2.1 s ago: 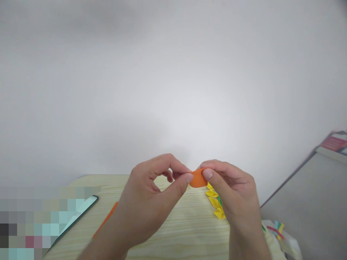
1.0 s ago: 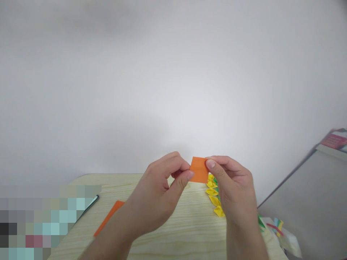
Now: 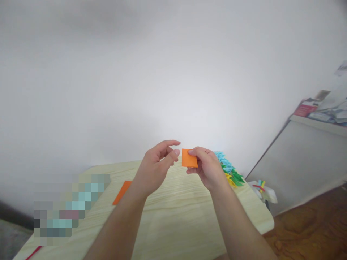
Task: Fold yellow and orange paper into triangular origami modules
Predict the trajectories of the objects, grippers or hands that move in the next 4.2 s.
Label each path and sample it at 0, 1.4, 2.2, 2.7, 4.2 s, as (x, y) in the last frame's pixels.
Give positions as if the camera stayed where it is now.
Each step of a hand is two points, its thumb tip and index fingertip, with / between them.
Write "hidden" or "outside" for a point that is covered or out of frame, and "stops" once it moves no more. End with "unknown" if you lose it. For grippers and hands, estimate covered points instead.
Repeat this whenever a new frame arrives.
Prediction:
folded orange paper: (189, 158) (172, 206) (170, 212) (171, 223) (173, 226)
left hand: (179, 151)/(181, 147) (168, 214)/(168, 205) (164, 220)/(168, 207) (165, 235)/(169, 228) (170, 247)/(175, 237)
right hand: (189, 152)/(189, 157) (172, 216)/(171, 195) (175, 218)/(171, 203) (180, 230)/(173, 234) (183, 228)/(182, 229)

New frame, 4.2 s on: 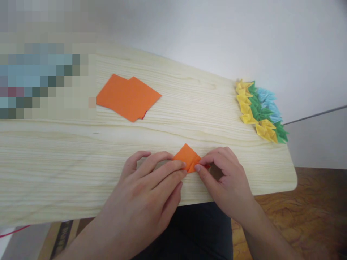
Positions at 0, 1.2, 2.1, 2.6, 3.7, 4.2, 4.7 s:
folded orange paper: (187, 159) (187, 157) (185, 164) (188, 173) (192, 180) (190, 181) (182, 152)
left hand: (181, 183)/(191, 175) (182, 182)/(192, 175) (190, 200)/(194, 182) (206, 222)/(201, 192) (196, 235)/(206, 206) (193, 236)/(204, 212) (171, 175)/(184, 156)
right hand: (200, 166)/(201, 167) (202, 165)/(203, 170) (199, 164)/(200, 162) (206, 163)/(205, 163) (202, 179)/(204, 171) (199, 181)/(203, 171) (192, 153)/(193, 145)

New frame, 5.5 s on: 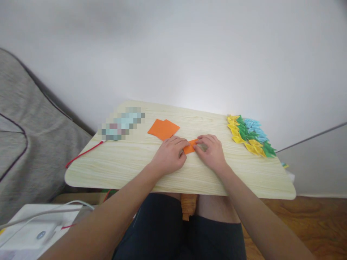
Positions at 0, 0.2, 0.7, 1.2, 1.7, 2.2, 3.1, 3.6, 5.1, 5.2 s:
left hand: (183, 151)/(191, 145) (184, 151)/(192, 146) (189, 150)/(190, 152) (187, 145)/(187, 147) (187, 143)/(187, 145) (186, 143)/(186, 144) (185, 142)/(186, 143) (184, 142)/(186, 144) (183, 153)/(188, 148) (183, 153)/(188, 149)
right hand: (195, 145)/(195, 143) (196, 145)/(196, 142) (195, 145)/(195, 143) (194, 146)/(192, 145) (194, 145)/(193, 144) (192, 144)/(192, 145) (192, 146)/(188, 140) (192, 147)/(187, 141) (192, 146)/(189, 145) (192, 147)/(189, 144)

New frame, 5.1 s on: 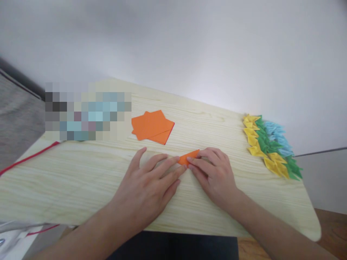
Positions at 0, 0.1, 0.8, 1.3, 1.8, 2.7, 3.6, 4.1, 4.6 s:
folded orange paper: (188, 159) (188, 160) (192, 170) (187, 171) (246, 153) hidden hidden hidden hidden
left hand: (177, 179)/(187, 169) (178, 181)/(187, 171) (178, 198)/(187, 178) (187, 227)/(190, 193) (248, 119)/(243, 124) unknown
right hand: (193, 166)/(189, 162) (193, 168)/(189, 162) (199, 174)/(201, 156) (191, 164)/(195, 152) (261, 144)/(262, 107) unknown

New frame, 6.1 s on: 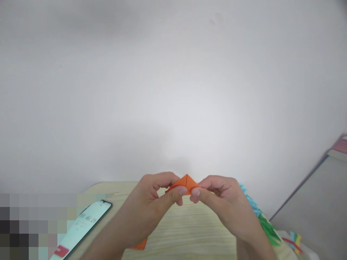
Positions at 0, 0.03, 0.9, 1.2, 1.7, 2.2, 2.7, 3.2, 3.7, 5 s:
folded orange paper: (187, 184) (186, 184) (192, 180) (191, 179) (195, 181) (188, 187) (184, 175) (187, 179) (186, 176) (190, 176)
left hand: (185, 188)/(182, 204) (185, 188)/(182, 203) (179, 185)/(177, 200) (177, 184)/(175, 198) (187, 195)/(182, 210) (186, 189)/(188, 183) (177, 181)/(175, 178) (186, 187)/(181, 184) (185, 185)/(181, 185) (183, 182)/(177, 186)
right hand: (194, 190)/(193, 199) (194, 190)/(193, 199) (202, 179)/(201, 192) (201, 179)/(199, 192) (197, 180)/(196, 184) (193, 191)/(191, 195) (194, 185)/(198, 169) (194, 190)/(196, 182) (196, 190)/(197, 185) (197, 183)/(204, 185)

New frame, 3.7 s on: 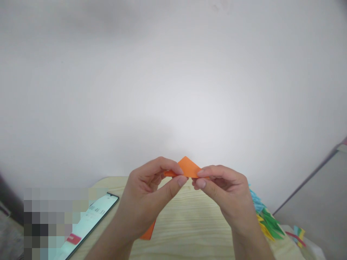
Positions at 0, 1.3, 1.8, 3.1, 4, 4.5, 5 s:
folded orange paper: (187, 168) (191, 168) (191, 169) (194, 173) (199, 173) (191, 169) (192, 170)
left hand: (186, 177)/(183, 177) (185, 174)/(179, 178) (185, 173)/(178, 171) (188, 177)/(188, 178) (188, 178)/(186, 191) (183, 175)/(178, 189) (184, 177)/(178, 192)
right hand: (197, 182)/(199, 177) (199, 176)/(205, 177) (202, 174)/(209, 175) (196, 181)/(197, 186) (196, 179)/(197, 190) (200, 173)/(196, 179) (194, 179)/(194, 184)

